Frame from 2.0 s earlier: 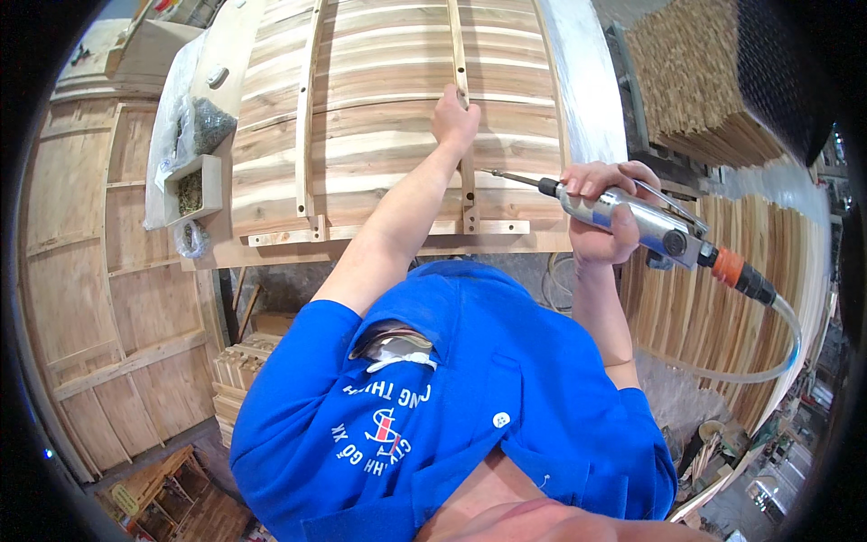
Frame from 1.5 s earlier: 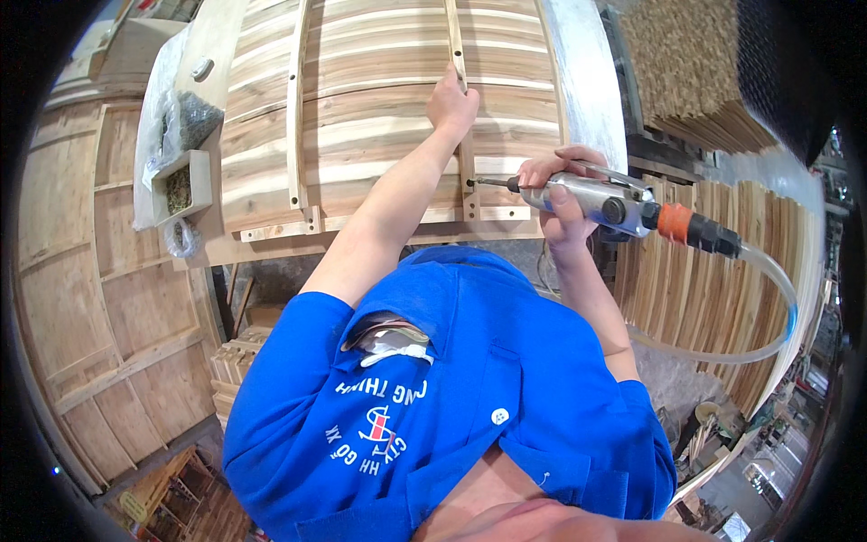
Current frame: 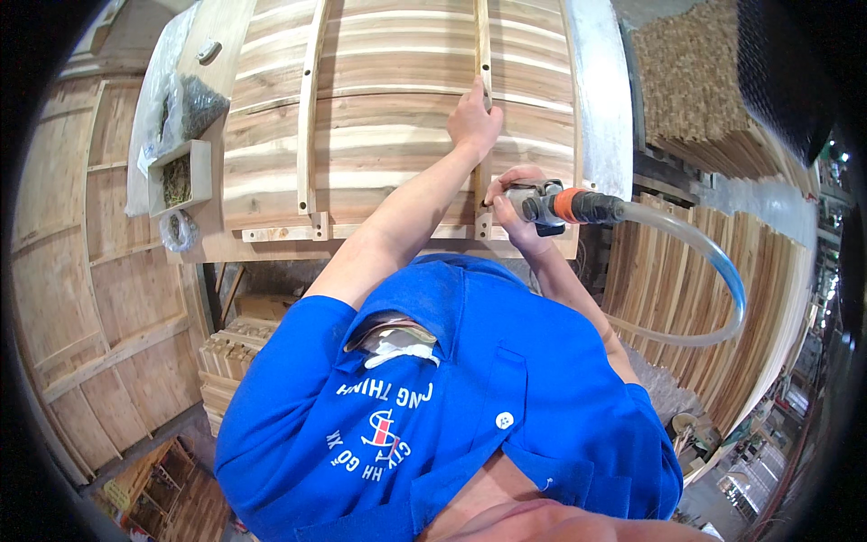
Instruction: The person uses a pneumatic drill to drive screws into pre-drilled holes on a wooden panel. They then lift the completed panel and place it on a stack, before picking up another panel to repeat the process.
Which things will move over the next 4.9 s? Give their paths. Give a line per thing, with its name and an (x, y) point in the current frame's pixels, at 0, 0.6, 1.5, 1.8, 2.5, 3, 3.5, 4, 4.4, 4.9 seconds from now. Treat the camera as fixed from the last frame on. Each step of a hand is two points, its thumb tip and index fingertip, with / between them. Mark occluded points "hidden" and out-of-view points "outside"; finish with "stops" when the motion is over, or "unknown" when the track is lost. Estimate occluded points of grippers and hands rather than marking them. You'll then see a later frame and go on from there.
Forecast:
silver pneumatic screwdriver with air hose: (542, 205) (550, 199) (629, 202) (636, 188) (632, 124) (618, 104) (588, 70) (544, 19) (529, 13) (553, 2)
handful of brass screws: hidden (444, 130) (446, 135) (452, 134) (457, 108) (462, 103) (496, 97) (500, 100) (464, 143) (427, 148)
left hand: (494, 108)/(477, 77) (444, 114)/(451, 109) (450, 103)/(463, 110) (457, 101)/(468, 106) (458, 80)/(470, 82) (462, 75)/(473, 77) (493, 74)/(504, 75) (496, 78)/(505, 79) (467, 121)/(479, 123) (430, 123)/(443, 123)
right hand: (493, 198)/(505, 176) (508, 205)/(526, 166) (637, 234)/(621, 127) (649, 222)/(628, 119) (654, 150)/(625, 72) (633, 123)/(606, 58) (576, 66)/(572, 34) (520, 14)/(526, 8) (500, 12)/(504, 10) outside

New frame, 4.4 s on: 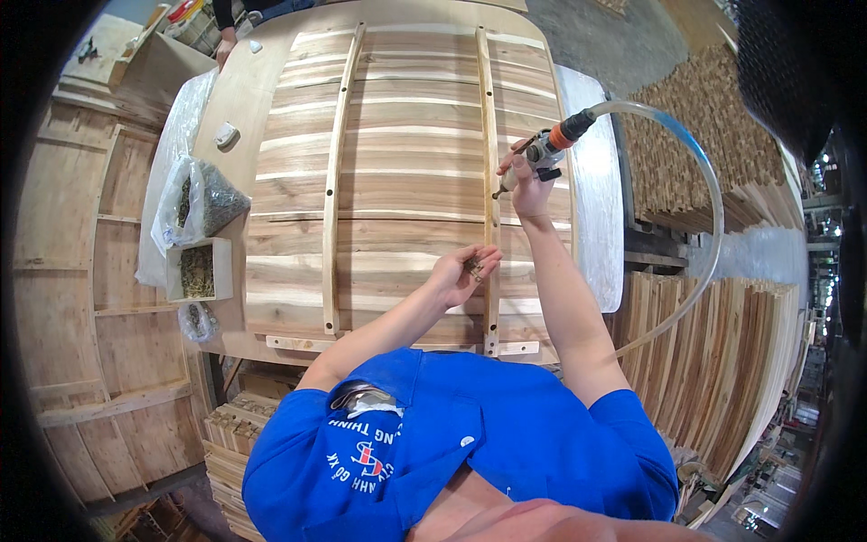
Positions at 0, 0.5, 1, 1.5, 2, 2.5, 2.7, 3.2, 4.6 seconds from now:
silver pneumatic screwdriver with air hose: (539, 152) (566, 158) (616, 316) (627, 342) (597, 370) (527, 341) (528, 335) (544, 306) (550, 316)
handful of brass screws: (473, 267) (441, 278) (442, 284) (438, 289) (414, 286) (342, 268) (329, 264) (354, 259) hidden
left hand: (476, 247)/(486, 247) (445, 255)/(456, 253) (447, 258)/(451, 250) (435, 260)/(442, 261) (407, 258)/(414, 260) (325, 243)/(332, 241) (308, 228)/(315, 227) (342, 228)/(341, 223) (353, 235)/(339, 214)
right hand: (514, 154)/(516, 145) (546, 157)/(550, 136) (618, 333)/(605, 259) (635, 359)/(620, 293) (603, 390)/(594, 318) (564, 363)/(549, 295) (573, 352)/(562, 296) (580, 314)/(564, 267) (586, 317)/(564, 292)

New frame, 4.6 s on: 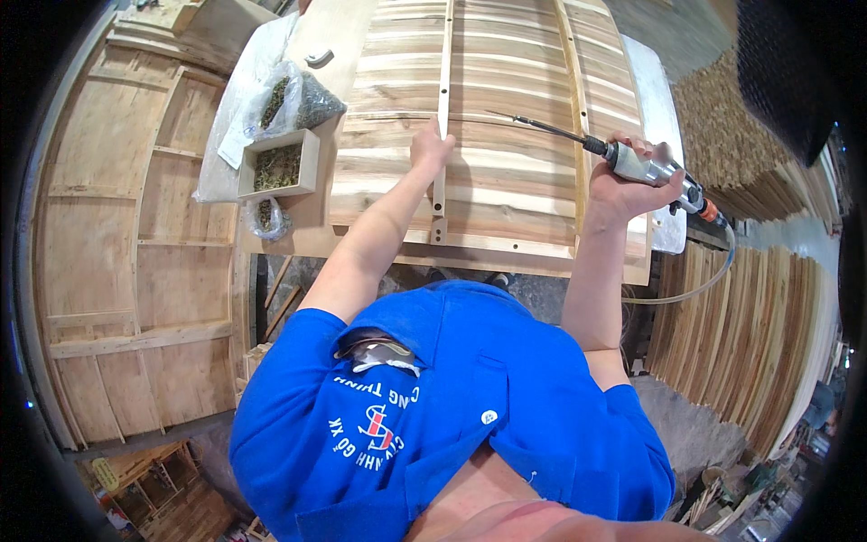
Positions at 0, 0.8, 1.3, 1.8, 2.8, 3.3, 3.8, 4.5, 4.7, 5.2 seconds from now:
silver pneumatic screwdriver with air hose: (654, 175) (623, 194) (504, 183) (456, 172) (447, 178) (458, 184) (584, 134) (580, 99) (564, 95) (567, 88)
left hand: (452, 138)/(437, 121) (452, 140)/(443, 120) (453, 140)/(441, 119) (454, 141)/(446, 126) (453, 141)/(447, 127) (445, 133)/(442, 129) (428, 114)/(438, 113) (437, 112)/(446, 109) (434, 121)/(444, 123) (450, 116)/(458, 114)
right hand: (684, 171)/(663, 154) (622, 177)/(608, 142) (467, 181)/(474, 146) (419, 185)/(428, 162) (411, 193)/(419, 179) (418, 195)/(425, 166) (555, 129)/(556, 93) (564, 88)/(558, 60) (551, 84)/(546, 61) (552, 77)/(548, 56)

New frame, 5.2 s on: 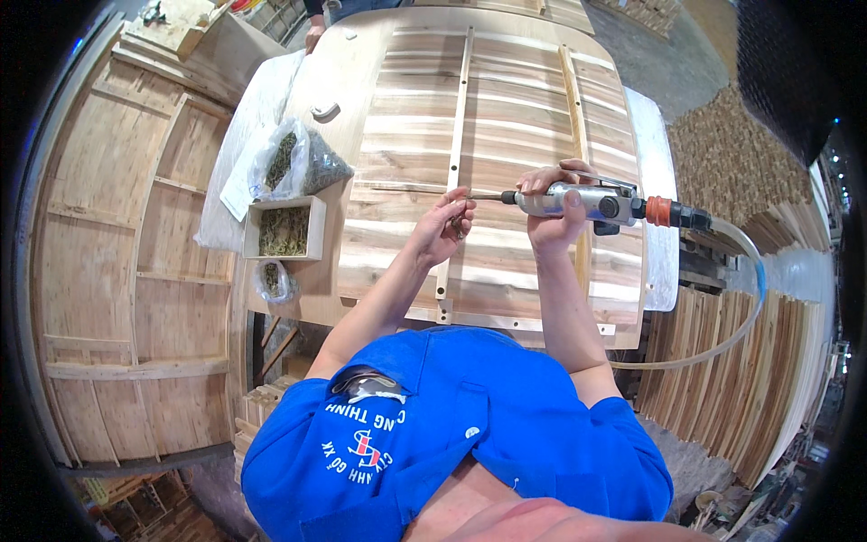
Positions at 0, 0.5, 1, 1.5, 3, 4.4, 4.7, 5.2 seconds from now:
silver pneumatic screwdriver with air hose: (583, 203) (592, 206) (608, 222) (587, 204) (467, 110) (562, 120) (558, 108) (526, 46)
handful of brass screws: (455, 224) (448, 221) (451, 208) (459, 209) (430, 227) (453, 170) (460, 155) (488, 100)
left hand: (460, 199)/(468, 196) (457, 195)/(465, 197) (451, 177)/(462, 178) (459, 179)/(469, 178) (426, 201)/(438, 203) (449, 144)/(459, 141) (456, 129)/(464, 128) (477, 82)/(480, 82)
right hand: (571, 195)/(568, 162) (585, 199)/(578, 161) (609, 221)/(601, 173) (577, 196)/(575, 160) (438, 125)/(446, 122) (575, 121)/(542, 89) (573, 108)/(542, 80) (520, 37)/(517, 30)

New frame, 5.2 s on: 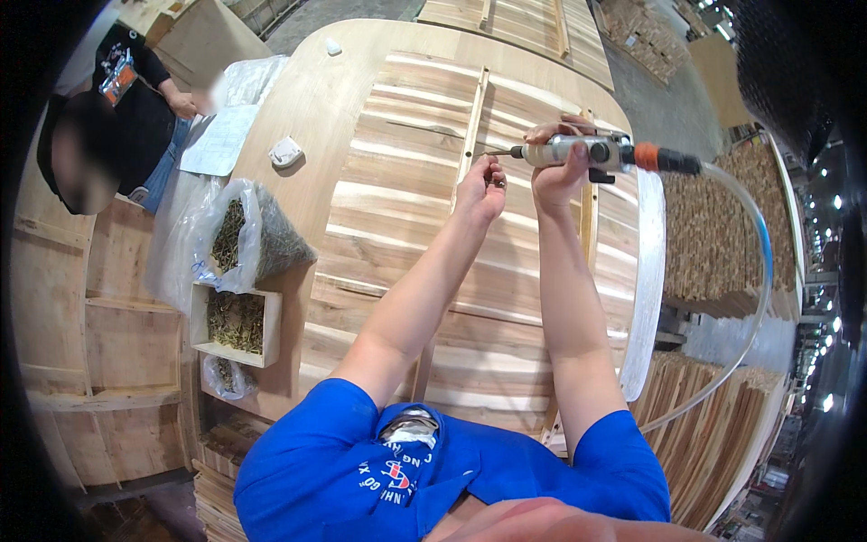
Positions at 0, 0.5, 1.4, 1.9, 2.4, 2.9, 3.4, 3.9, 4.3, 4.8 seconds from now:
silver pneumatic screwdriver with air hose: (578, 153) (519, 84) (499, 87) (521, 95) (656, 180) (652, 214) (641, 210) (625, 198) (591, 94) (555, 29)
handful of brass screws: (493, 180) (495, 182) hidden hidden (506, 200) (492, 202) (491, 196) (494, 188) (515, 120) (518, 88)
left hand: (485, 154)/(488, 155) (485, 165)/(488, 167) (534, 223)/(543, 224) (537, 221)/(539, 223) (501, 174)/(508, 179) (493, 168)/(501, 169) (487, 164)/(495, 165) (488, 160)/(497, 161) (509, 100)/(509, 93) (510, 72)/(502, 68)
right hand: (579, 144)/(568, 118) (500, 76)/(501, 81) (471, 90)/(475, 95) (494, 89)/(501, 82) (651, 176)/(631, 128) (655, 219)/(638, 159) (646, 216)/(630, 155) (628, 198)/(613, 149) (587, 78)/(586, 67) (551, 13)/(552, 18)

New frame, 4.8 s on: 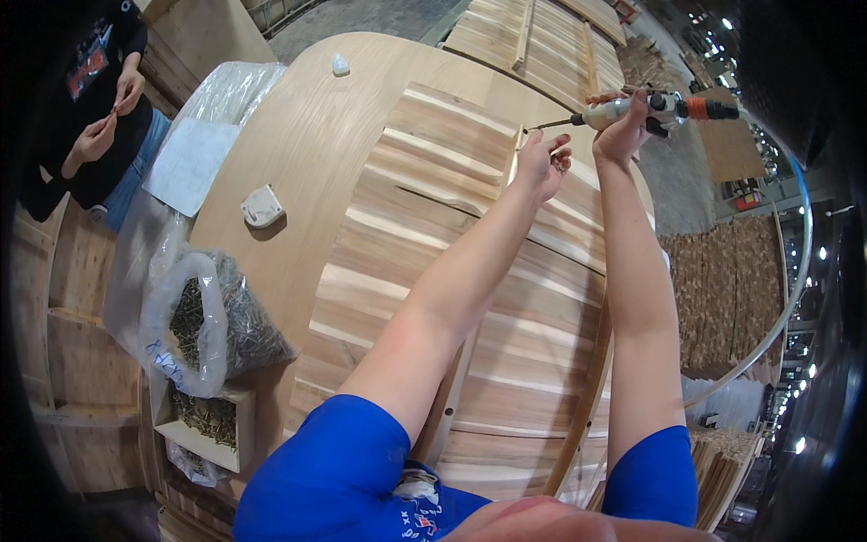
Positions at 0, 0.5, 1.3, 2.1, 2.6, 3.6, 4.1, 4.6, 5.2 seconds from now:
silver pneumatic screwdriver with air hose: (634, 110) (594, 75) (584, 73) (736, 353) (740, 444) (709, 441) (704, 462) (697, 483) (698, 451)
handful of brass screws: (557, 160) hidden hidden (589, 280) (636, 361) (689, 407) (660, 426) (636, 437) hidden
left hand: (554, 141)/(541, 130) (566, 187)/(566, 179) (573, 211)/(572, 209) (605, 245)/(611, 246) (661, 331)/(666, 326) (710, 386)/(711, 379) (687, 405)/(687, 394) (661, 416)/(658, 409) (641, 379)/(640, 379)
right hand: (638, 90)/(630, 93) (585, 58)/(582, 64) (573, 59)/(572, 66) (756, 356)/(751, 314) (756, 448)/(762, 415) (719, 446)/(721, 429) (716, 470)/(718, 449) (709, 492)/(712, 466) (708, 464)/(715, 431)

